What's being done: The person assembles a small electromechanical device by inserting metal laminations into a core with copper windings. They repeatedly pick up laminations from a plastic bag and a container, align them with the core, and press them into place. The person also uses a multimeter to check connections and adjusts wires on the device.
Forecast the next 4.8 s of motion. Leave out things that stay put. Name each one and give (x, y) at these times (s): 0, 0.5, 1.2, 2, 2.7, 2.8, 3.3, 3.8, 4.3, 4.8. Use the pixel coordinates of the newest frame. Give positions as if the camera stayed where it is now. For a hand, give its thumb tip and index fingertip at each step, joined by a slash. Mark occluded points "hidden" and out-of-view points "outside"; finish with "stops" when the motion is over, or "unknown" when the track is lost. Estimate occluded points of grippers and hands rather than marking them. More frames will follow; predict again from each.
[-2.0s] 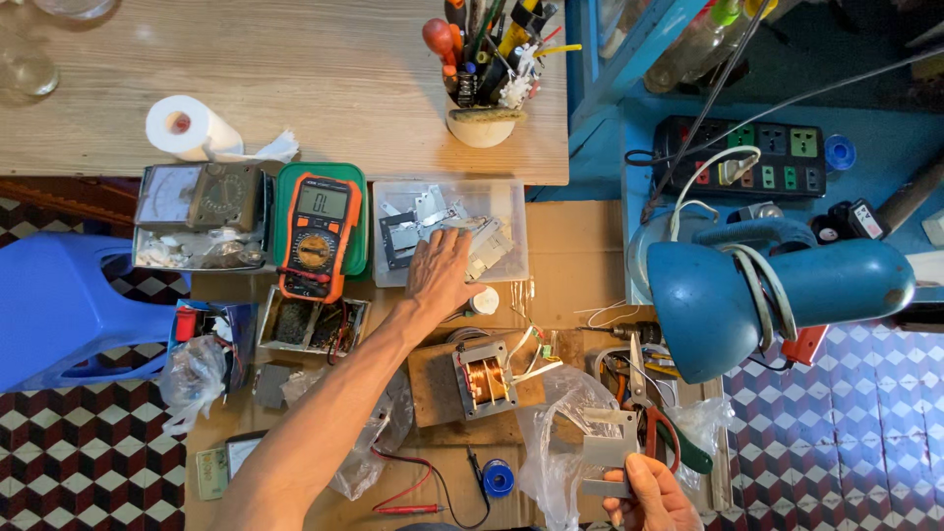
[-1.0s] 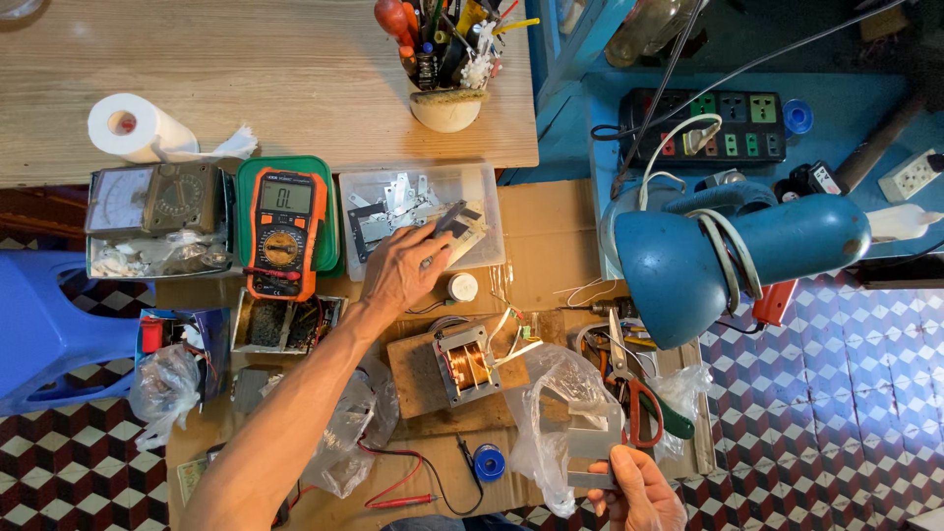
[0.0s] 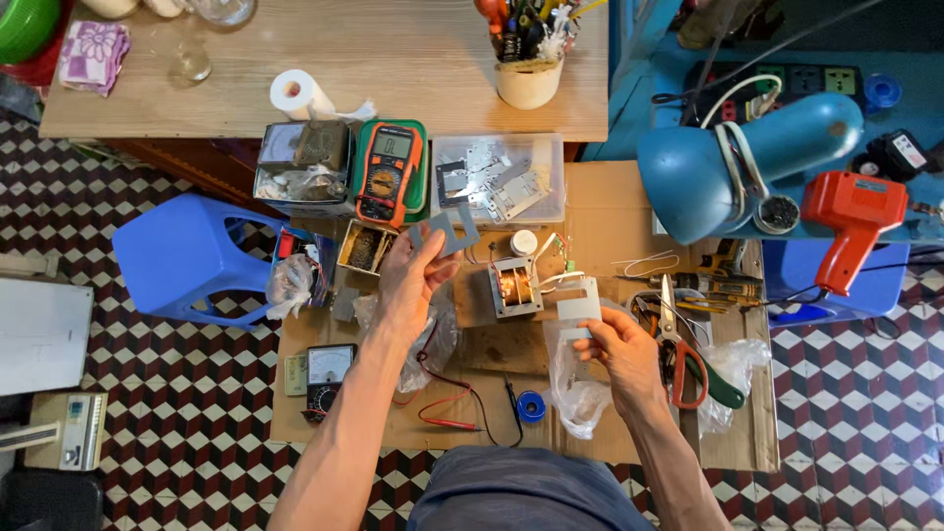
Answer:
E-shaped metal lamination: (578, 307) (571, 303) (561, 280) (546, 270) (539, 273) (533, 273) hidden hidden hidden hidden
E-shaped metal lamination: (447, 232) (463, 331) (461, 322) (480, 297) (487, 303) (488, 303) (477, 288) (483, 280) stops
left hand: (432, 233)/(433, 228) (461, 337)/(450, 312) (455, 321)/(456, 321) (459, 289)/(476, 299) (464, 289)/(468, 290) (465, 292)/(479, 293) (459, 277)/(466, 282) (466, 269)/(475, 269) (468, 266)/(471, 267) (474, 276)/(476, 268)
right hand: (594, 322)/(585, 314) (588, 313)/(578, 303) (578, 287)/(571, 278) (567, 282)/(559, 274) (548, 286)/(544, 282) (543, 289)/(544, 283) (532, 298)/(537, 286) (521, 302)/(531, 283) stops

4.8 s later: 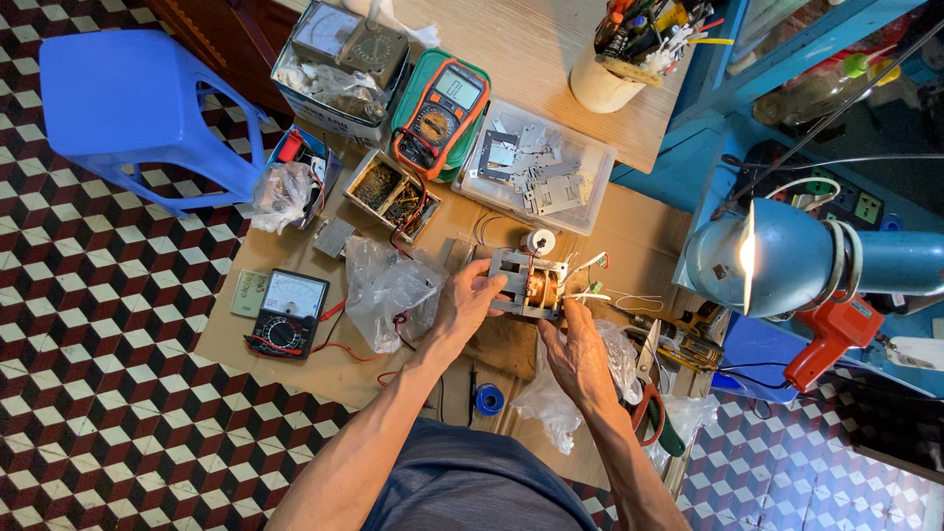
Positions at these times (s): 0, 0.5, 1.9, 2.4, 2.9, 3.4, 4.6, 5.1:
transformer core with copper windings: (543, 288) (544, 282) (547, 277) (542, 282) (537, 289) (534, 292) (516, 300) (516, 300)
left hand: (504, 276)/(503, 266) (510, 271)/(507, 270) (499, 266)/(502, 261) (494, 290)/(487, 267) (509, 322)/(498, 272) (509, 298)/(503, 285) (526, 211)/(520, 189) (548, 203)/(552, 174)
right hand: (543, 324)/(561, 297) (540, 317)/(554, 293) (535, 301)/(544, 288) (537, 307)/(547, 294) (547, 327)/(556, 287) (562, 315)/(557, 303) (641, 361)/(636, 350) (663, 288)/(652, 279)

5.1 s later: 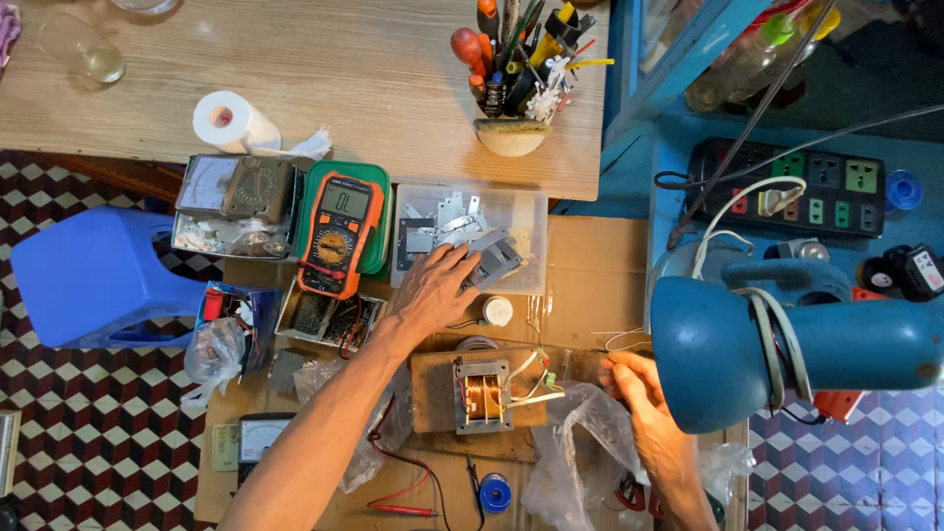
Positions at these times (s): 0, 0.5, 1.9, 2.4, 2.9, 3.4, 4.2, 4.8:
E-shaped metal lamination: (494, 258) (484, 239) (572, 304) (646, 485) (539, 479) (521, 443) stops
E-shaped metal lamination: hidden hidden (394, 326) (395, 404) (392, 420) (414, 420) (419, 416) (422, 416)
left hand: (474, 290)/(472, 254) (464, 247)/(462, 239) (386, 351)/(383, 337) (365, 429)/(374, 419) (365, 445)/(366, 433) (396, 445)/(393, 428) (399, 435)/(397, 425) (403, 439)/(402, 428)
right hand: (624, 369)/(613, 355) (553, 317)/(550, 306) (586, 316)/(581, 305) (676, 490)/(656, 485) (563, 488)/(550, 469) (544, 456)/(533, 437) (539, 450)/(528, 435) (539, 448)/(529, 434)

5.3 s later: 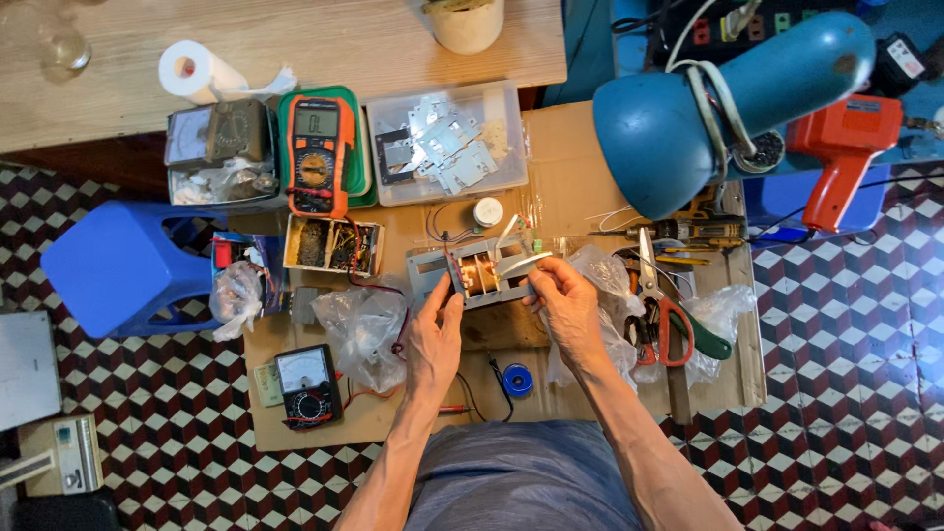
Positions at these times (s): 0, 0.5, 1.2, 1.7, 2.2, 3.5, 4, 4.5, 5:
E-shaped metal lamination: (428, 277) (434, 275) (436, 271) (437, 272) (437, 271) (449, 274) (445, 271) (446, 259) (441, 263)
left hand: (458, 298)/(444, 278) (472, 305)/(451, 274) (496, 301)/(453, 242) (499, 303)/(452, 243) (499, 303)/(454, 246) (469, 284)/(457, 279) (464, 291)/(459, 277) (495, 296)/(464, 263) (507, 294)/(461, 263)

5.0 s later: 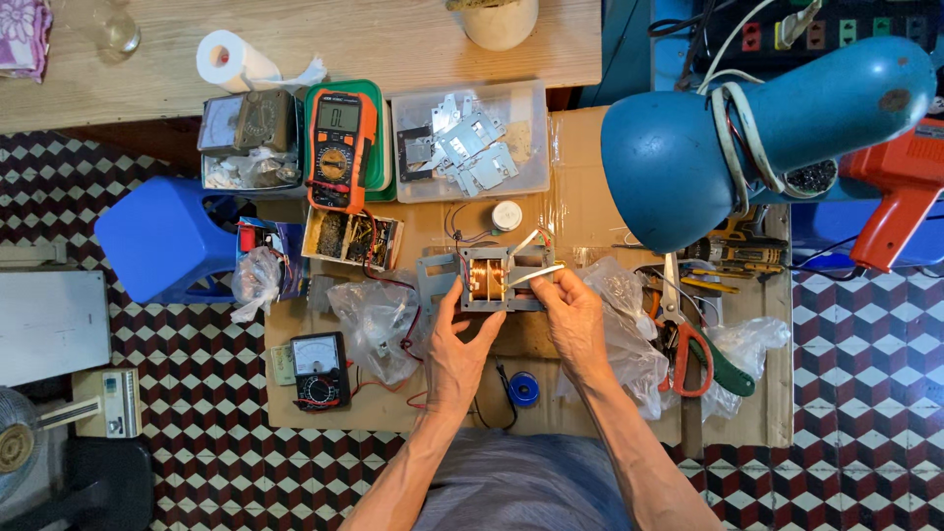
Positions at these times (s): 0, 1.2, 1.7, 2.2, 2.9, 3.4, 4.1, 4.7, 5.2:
E-shaped metal lamination: (528, 279) (523, 299) stops
right hand: (536, 277)/(526, 280) (532, 304)/(520, 300) (531, 307)/(519, 306) (530, 303)/(520, 302) (531, 304)/(520, 301) (528, 302)/(522, 298) stops

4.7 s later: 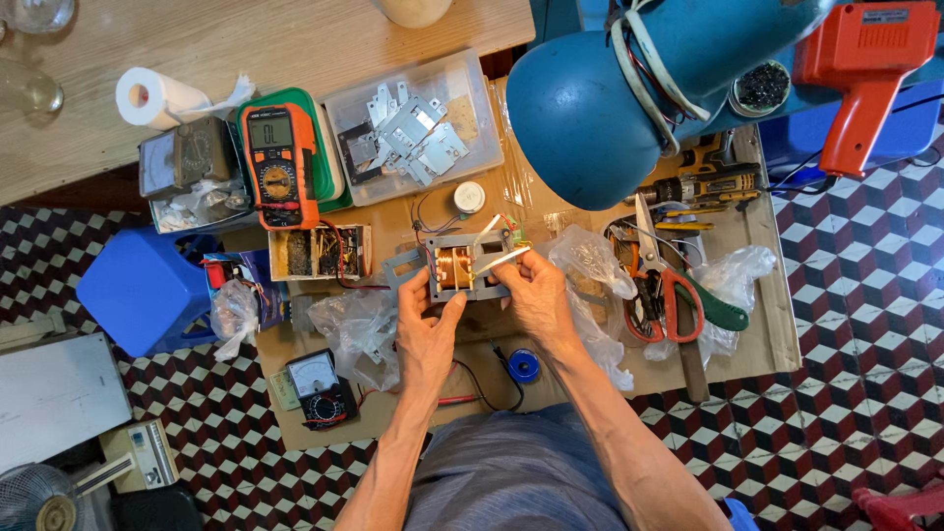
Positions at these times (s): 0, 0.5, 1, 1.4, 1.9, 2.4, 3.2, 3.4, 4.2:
E-shaped metal lamination: (491, 267) (493, 264) (497, 267) (499, 263) (499, 261) (504, 251) (498, 252) (491, 252) hidden
left hand: (461, 297)/(432, 272) (462, 295)/(434, 269) (460, 295)/(431, 269) (458, 291)/(431, 266) (454, 290)/(433, 263) (454, 285)/(426, 250) (453, 283)/(425, 250) (448, 280)/(426, 251) (436, 297)/(426, 257)
right hand: (498, 264)/(493, 265) (496, 267)/(492, 263) (495, 269)/(491, 271) (497, 266)/(493, 269) (501, 266)/(496, 268) (503, 256)/(499, 258) (492, 254)/(489, 256) (502, 257)/(500, 259) (480, 274)/(479, 265)

